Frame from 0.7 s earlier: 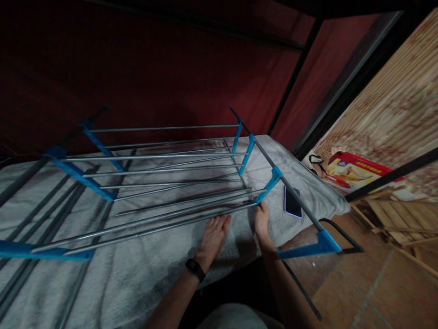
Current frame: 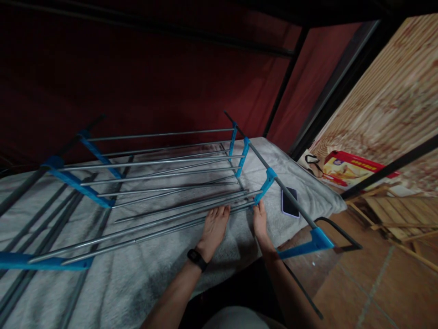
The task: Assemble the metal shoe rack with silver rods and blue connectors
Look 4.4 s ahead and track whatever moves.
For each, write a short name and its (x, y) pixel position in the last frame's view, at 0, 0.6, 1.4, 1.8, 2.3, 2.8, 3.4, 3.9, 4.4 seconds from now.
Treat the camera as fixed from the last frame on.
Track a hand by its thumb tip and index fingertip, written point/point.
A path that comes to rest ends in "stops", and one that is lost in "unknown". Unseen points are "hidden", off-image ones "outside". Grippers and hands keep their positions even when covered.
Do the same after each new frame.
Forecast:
left hand: (224, 217)/(229, 209) (225, 214)/(230, 208) (226, 216)/(231, 210) (227, 216)/(231, 208) (117, 279)/(121, 269) (89, 272)/(90, 268) (93, 274)/(97, 270) (98, 274)/(102, 271) (102, 269)/(90, 266)
right hand: (254, 206)/(254, 196) (251, 207)/(254, 196) (250, 209)/(252, 202) (249, 210)/(253, 205) (248, 225)/(252, 214) (199, 230)/(193, 225) (201, 232)/(196, 228) (204, 230)/(198, 227) (212, 230)/(202, 219)

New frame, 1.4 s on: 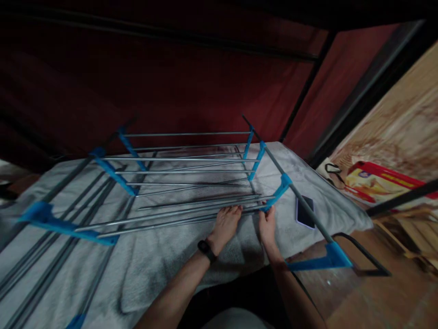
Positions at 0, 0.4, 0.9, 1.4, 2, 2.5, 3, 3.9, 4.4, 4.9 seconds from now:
left hand: (238, 216)/(243, 210) (239, 216)/(244, 209) (140, 258)/(143, 250) (117, 248)/(118, 245) (121, 250)/(124, 247) (124, 251)/(128, 249) (128, 247)/(119, 243) (180, 239)/(184, 226) (189, 223)/(195, 216) (190, 222)/(195, 214)
right hand: (263, 213)/(265, 205) (261, 213)/(266, 209) (260, 228)/(264, 218) (211, 226)/(205, 221) (213, 229)/(208, 224) (216, 227)/(210, 224) (223, 228)/(215, 216) (239, 226)/(235, 213) (249, 212)/(247, 212) (257, 204)/(254, 206)

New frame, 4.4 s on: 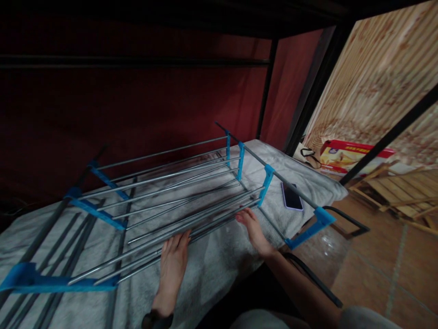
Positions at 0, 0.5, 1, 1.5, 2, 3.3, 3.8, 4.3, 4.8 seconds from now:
left hand: (185, 242)/(190, 233) (186, 240)/(189, 230) (185, 241)/(190, 231) (186, 241)/(190, 232) (184, 241)/(189, 233) (182, 241)/(186, 233) (114, 299)/(113, 288) (113, 293)/(114, 284) (114, 291)/(115, 287)
right hand: (241, 213)/(239, 213) (246, 203)/(245, 206) (263, 208)/(266, 196) (258, 200)/(257, 198) (257, 200)/(256, 200) (256, 204)/(255, 203) (255, 209)/(257, 205) (257, 223)/(256, 215) (205, 241)/(199, 237)

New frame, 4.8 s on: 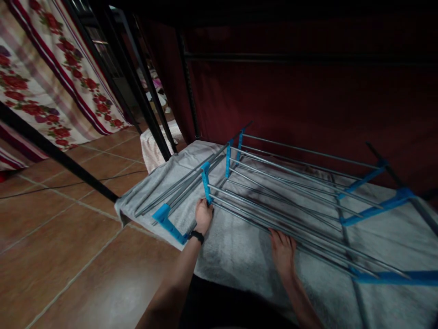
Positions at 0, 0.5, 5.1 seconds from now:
right hand: (273, 238)/(269, 230) (273, 239)/(269, 232) (381, 280)/(409, 277)

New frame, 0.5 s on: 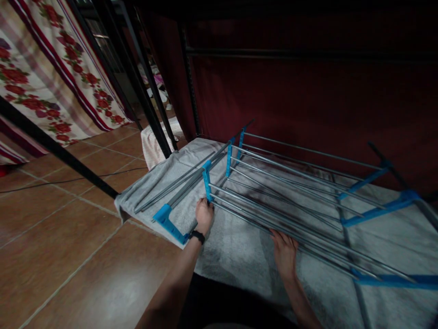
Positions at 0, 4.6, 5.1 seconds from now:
right hand: (273, 239)/(269, 231) (383, 282)/(412, 280) (410, 277)/(413, 265)

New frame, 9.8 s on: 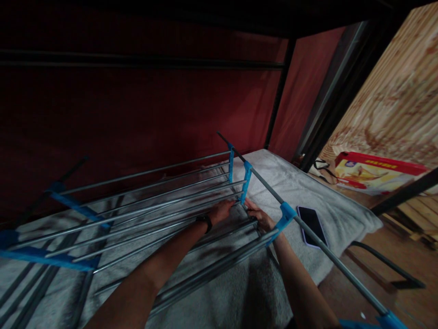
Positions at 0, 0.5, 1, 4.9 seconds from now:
metal shoe rack with silver rods and blue connectors: (179, 224) (180, 225) (175, 236) (178, 227)

